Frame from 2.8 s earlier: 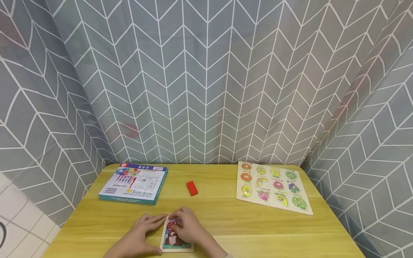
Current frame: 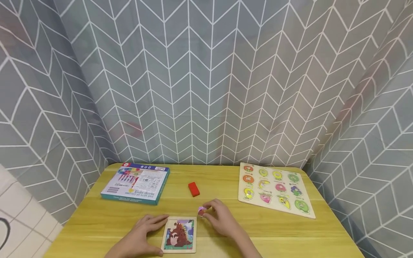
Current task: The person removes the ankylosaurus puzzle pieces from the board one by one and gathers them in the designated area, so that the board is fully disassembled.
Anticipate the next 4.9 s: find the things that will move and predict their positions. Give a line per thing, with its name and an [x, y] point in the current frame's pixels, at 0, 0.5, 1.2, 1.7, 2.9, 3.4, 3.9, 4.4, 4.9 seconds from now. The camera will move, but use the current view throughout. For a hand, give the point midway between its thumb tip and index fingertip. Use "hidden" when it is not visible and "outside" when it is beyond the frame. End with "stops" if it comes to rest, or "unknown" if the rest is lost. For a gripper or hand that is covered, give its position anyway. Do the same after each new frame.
purple and brown dinosaur-head puzzle piece: [202, 211] [205, 220] [206, 220] [206, 221] hidden [207, 219] stops
right hand: [200, 213] [203, 221] [203, 222] [203, 222] [179, 215] [174, 226] [174, 227] [173, 227] [176, 226]

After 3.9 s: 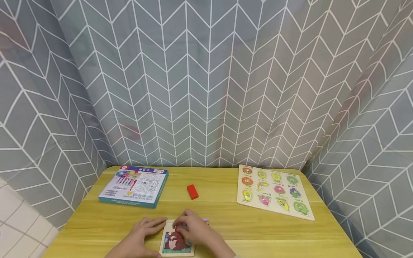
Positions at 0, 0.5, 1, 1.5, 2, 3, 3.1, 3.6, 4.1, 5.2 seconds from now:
purple and brown spiked-back puzzle piece: [179, 227] [180, 226] [179, 227] [178, 227] [180, 227] [180, 226] [180, 226] [179, 225] [187, 210] [225, 219]
right hand: [172, 230] [171, 231] [175, 229] [175, 228] [174, 230] [174, 229] [174, 230] [174, 226] [185, 212] [222, 221]

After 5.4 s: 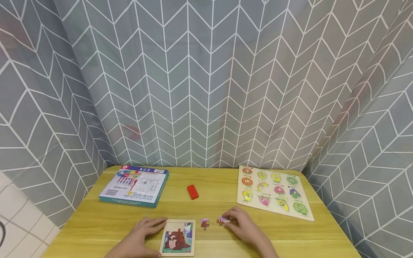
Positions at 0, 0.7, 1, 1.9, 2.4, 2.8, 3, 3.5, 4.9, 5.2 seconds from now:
right hand: [220, 223] [221, 224] [221, 224] [220, 219] [206, 214] [189, 221] [182, 226] [180, 235] [183, 231] [185, 231]

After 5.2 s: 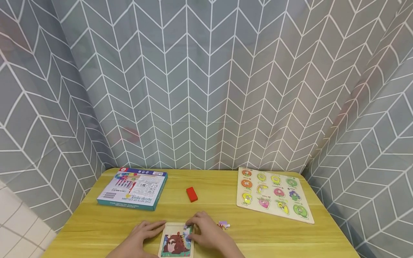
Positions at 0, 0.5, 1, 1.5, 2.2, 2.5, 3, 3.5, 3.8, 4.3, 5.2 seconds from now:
purple, white and green corner puzzle piece: [188, 230] [188, 230] [187, 230] [188, 229] [195, 217] [214, 210] [241, 217] [240, 225] stops
right hand: [184, 234] [184, 233] [184, 232] [184, 231] [193, 218] [212, 211] [239, 219] [237, 226] stops

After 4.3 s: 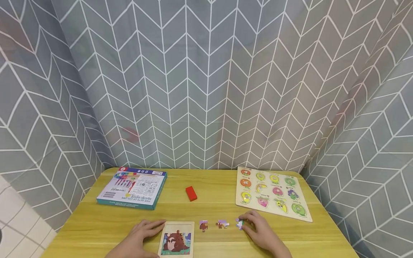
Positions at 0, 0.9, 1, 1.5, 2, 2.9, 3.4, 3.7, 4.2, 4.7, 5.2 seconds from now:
right hand: [237, 224] [236, 223] [237, 222] [219, 210] [184, 219] [167, 238] [168, 239] [169, 240] [170, 239] [167, 242] [166, 242]

